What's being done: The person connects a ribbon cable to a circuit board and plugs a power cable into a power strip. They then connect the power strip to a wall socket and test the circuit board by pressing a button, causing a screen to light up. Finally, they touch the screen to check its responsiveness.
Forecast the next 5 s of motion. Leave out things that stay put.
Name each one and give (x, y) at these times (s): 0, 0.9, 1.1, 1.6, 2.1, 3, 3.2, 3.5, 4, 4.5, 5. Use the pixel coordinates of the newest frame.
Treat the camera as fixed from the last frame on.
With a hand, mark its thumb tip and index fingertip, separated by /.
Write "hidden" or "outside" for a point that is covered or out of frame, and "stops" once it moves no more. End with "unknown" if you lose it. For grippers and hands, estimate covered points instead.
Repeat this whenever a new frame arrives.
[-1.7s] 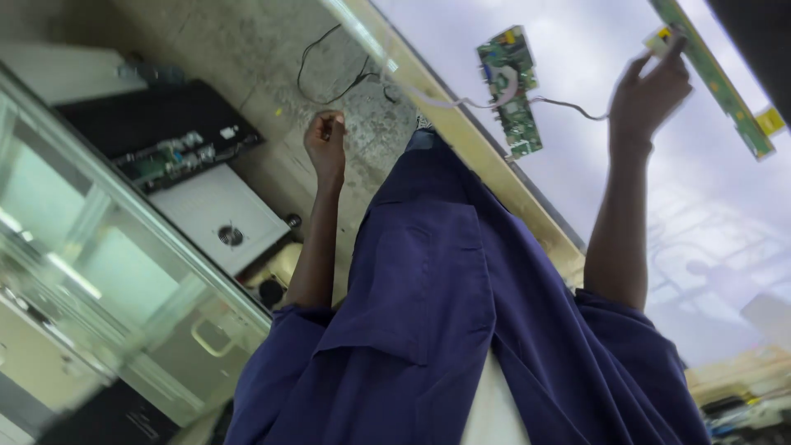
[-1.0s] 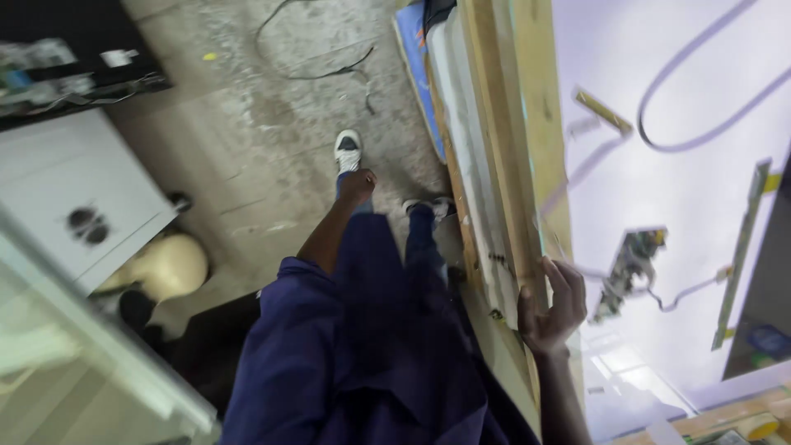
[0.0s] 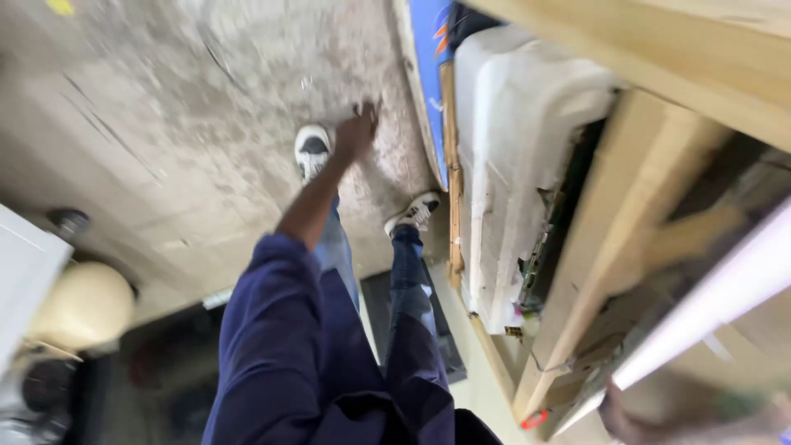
green main circuit board: (686, 280) (686, 280) (686, 280) (665, 281) (636, 241) (627, 252) (634, 257) (632, 257) (614, 253) (600, 236) (586, 231)
black split power cable: (362, 111) (591, 395) (556, 417) outside (655, 258) (599, 177) (601, 178) (598, 177) (578, 168) (709, 172) (709, 172)
left hand: (378, 113)/(362, 87) (592, 384)/(567, 365) (611, 412)/(595, 402) outside (718, 203)/(731, 225) (642, 148)/(638, 168) (629, 165)/(640, 175) (629, 168)/(638, 179) (616, 171)/(625, 169) (736, 295)/(727, 281) (722, 352)/(688, 329)

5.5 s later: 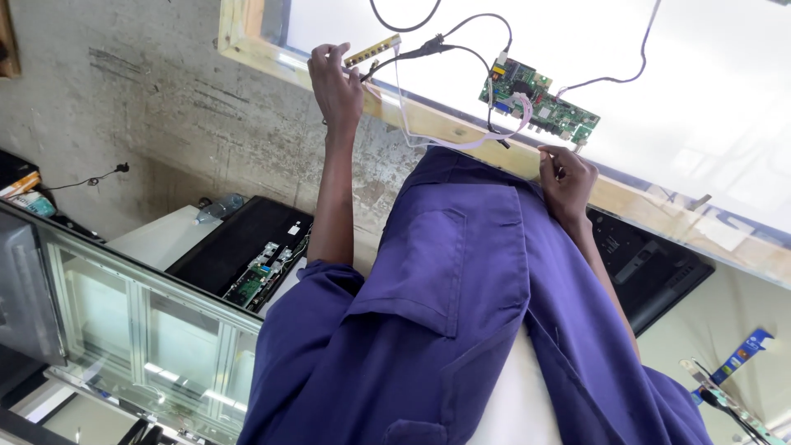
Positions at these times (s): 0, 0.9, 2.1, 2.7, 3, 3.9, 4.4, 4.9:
black split power cable: (431, 47) (431, 47) (431, 47) (431, 47) (431, 47) (431, 47) (433, 75) (354, 144)
left hand: (355, 68)/(348, 48) (374, 80)/(363, 87) (370, 96)/(363, 86) (374, 94)/(369, 86) (369, 90)/(369, 82) (264, 147)/(274, 150) (241, 179)/(245, 175) (183, 163)/(190, 167)
right hand: (547, 153)/(539, 150) (545, 148)/(539, 147) (546, 151)/(542, 146) (543, 150)/(539, 148) (542, 149)/(536, 146) (390, 165)/(383, 159) (329, 142)/(348, 127) (313, 120)/(317, 120)

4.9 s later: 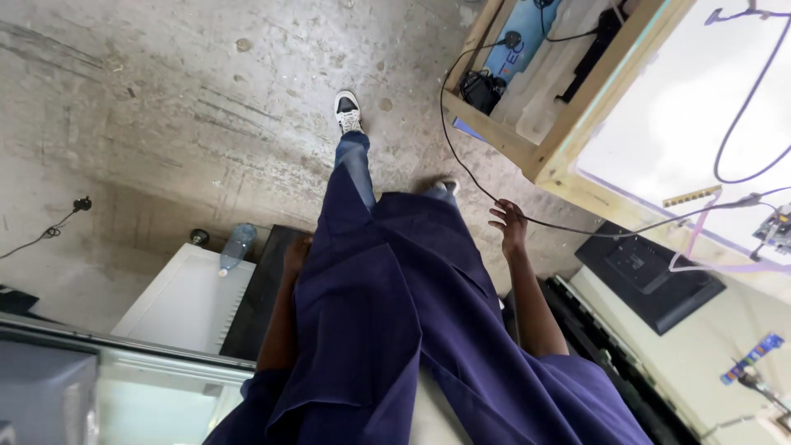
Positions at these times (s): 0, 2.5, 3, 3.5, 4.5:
black split power cable: (556, 227) outside outside outside outside
left hand: (316, 240)/(319, 241) outside outside outside outside
right hand: (509, 201)/(501, 196) outside outside outside outside

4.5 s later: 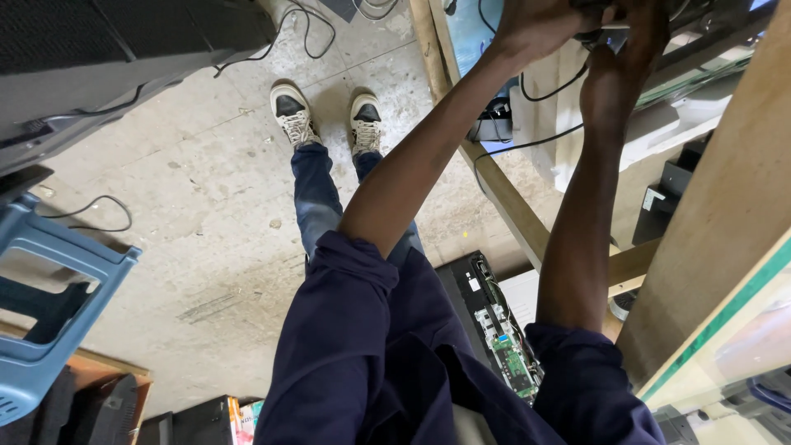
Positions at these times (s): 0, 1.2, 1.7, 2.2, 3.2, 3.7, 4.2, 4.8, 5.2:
black split power cable: (550, 94) (543, 96) outside stops
right hand: (604, 37)/outside (572, 34)/outside (580, 58)/(651, 16) (484, 198)/(522, 167) (553, 333)/(548, 320) (686, 318)/(686, 304) outside outside outside

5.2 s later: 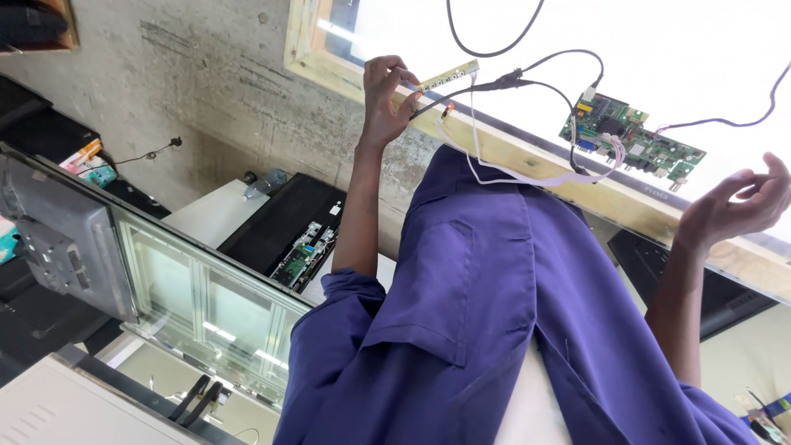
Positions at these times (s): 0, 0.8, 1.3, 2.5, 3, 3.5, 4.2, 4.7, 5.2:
right hand: (760, 174)/(765, 156) (753, 173)/(754, 160) (750, 171)/(750, 159) stops

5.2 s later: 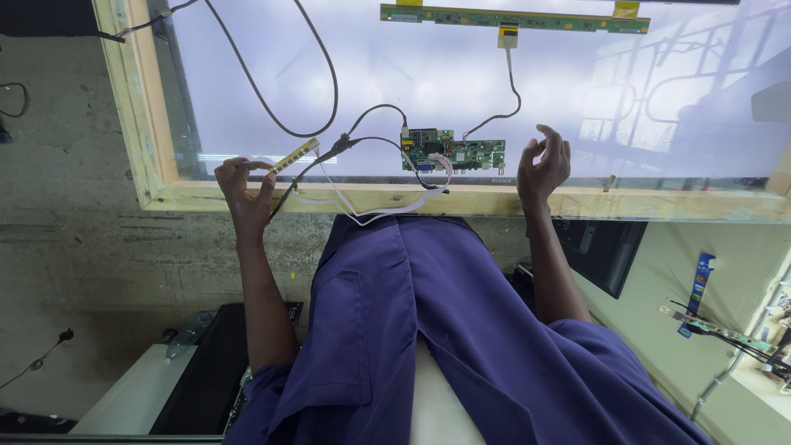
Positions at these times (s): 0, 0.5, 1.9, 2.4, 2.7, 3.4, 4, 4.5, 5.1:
left hand: (274, 171)/(269, 171) (274, 171)/(269, 170) (280, 169)/(275, 167) (284, 158)/(280, 158) (285, 158)/(281, 157) (272, 175)/(267, 170) (269, 176)/(263, 176) (269, 176)/(266, 175) (270, 167)/(270, 166)

